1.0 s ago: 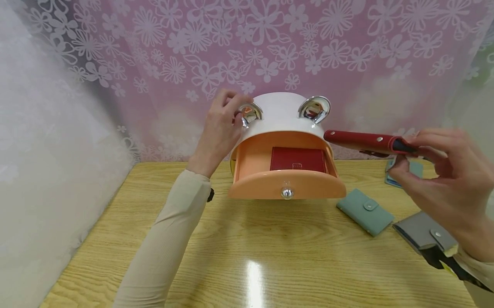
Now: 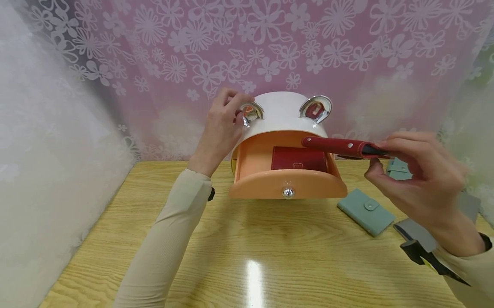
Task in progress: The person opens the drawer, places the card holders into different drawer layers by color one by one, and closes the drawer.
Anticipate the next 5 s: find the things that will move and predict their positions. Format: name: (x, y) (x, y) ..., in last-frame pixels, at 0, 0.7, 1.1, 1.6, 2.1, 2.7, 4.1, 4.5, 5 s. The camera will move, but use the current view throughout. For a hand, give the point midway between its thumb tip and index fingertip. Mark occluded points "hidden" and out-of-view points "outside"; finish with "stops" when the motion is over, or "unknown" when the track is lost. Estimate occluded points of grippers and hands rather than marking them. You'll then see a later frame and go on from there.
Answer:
red card holder with snap strap: (343, 148) (327, 148) (317, 148) (309, 145) (301, 146) (302, 150) (304, 154) stops
right hand: (382, 152) (362, 151) (350, 151) (339, 150) (326, 154) (326, 161) (336, 169) (331, 175) (324, 190)

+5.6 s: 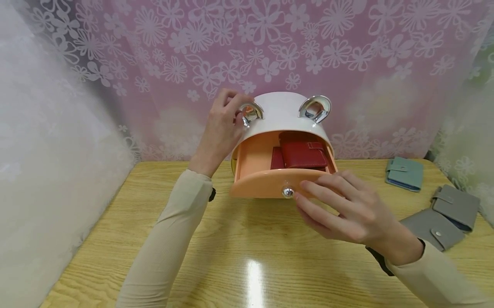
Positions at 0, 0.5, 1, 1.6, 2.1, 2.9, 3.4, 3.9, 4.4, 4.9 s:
orange drawer: (287, 177) (287, 177) (285, 177) (285, 176) (283, 172) (283, 166) (282, 163) (282, 161) (282, 158) (281, 155)
right hand: (302, 201) (293, 205) (292, 201) (292, 198) (291, 193) (288, 187) (287, 183) (286, 179) (286, 176) (285, 172)

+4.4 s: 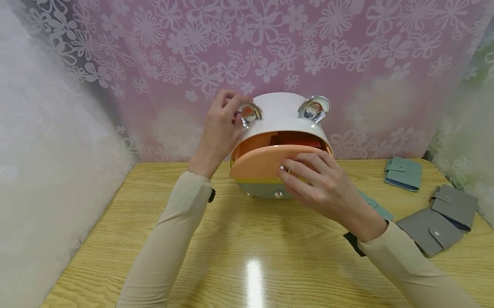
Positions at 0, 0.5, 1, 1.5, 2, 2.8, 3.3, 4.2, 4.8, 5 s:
orange drawer: (281, 158) (280, 155) (281, 153) (280, 150) stops
yellow drawer: (266, 181) (266, 181) (266, 181) (266, 181) (266, 181) (266, 181) (266, 181) (266, 181) (275, 171) (275, 170)
right hand: (285, 176) (284, 172) (284, 167) (283, 164) (283, 161) (283, 160) (282, 159) (284, 185) stops

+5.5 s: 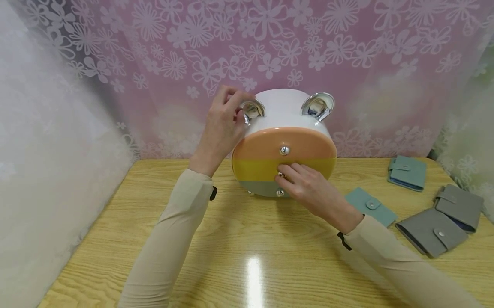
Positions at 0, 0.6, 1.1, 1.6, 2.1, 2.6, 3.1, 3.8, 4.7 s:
yellow drawer: (279, 170) (279, 171) (280, 172) (281, 175) (282, 176) (283, 178) (284, 180) (285, 184) (286, 187)
right hand: (285, 179) (284, 180) (283, 183) (284, 187) (285, 191) (285, 194) (286, 197) (286, 203) (287, 210)

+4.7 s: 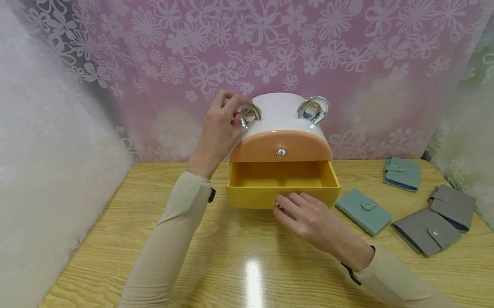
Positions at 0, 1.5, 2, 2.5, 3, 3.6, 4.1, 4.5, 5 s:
right hand: (283, 210) (284, 215) (296, 208) (310, 203) (326, 201) (345, 198) (360, 200) (365, 204) (377, 206)

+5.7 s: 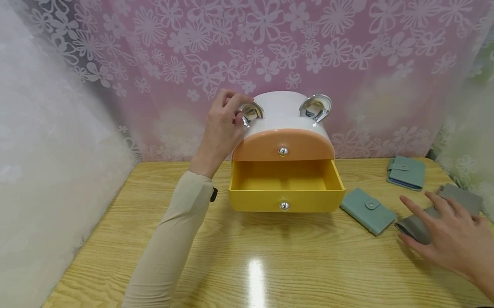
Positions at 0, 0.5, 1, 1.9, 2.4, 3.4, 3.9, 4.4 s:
gray card holder with snap button: (418, 228) (420, 228) (420, 227) (419, 232) (422, 220) (413, 215) (410, 207) (408, 201)
right hand: (399, 215) (406, 215) (411, 220) (408, 228) (408, 210) (417, 209) (421, 212) (421, 214)

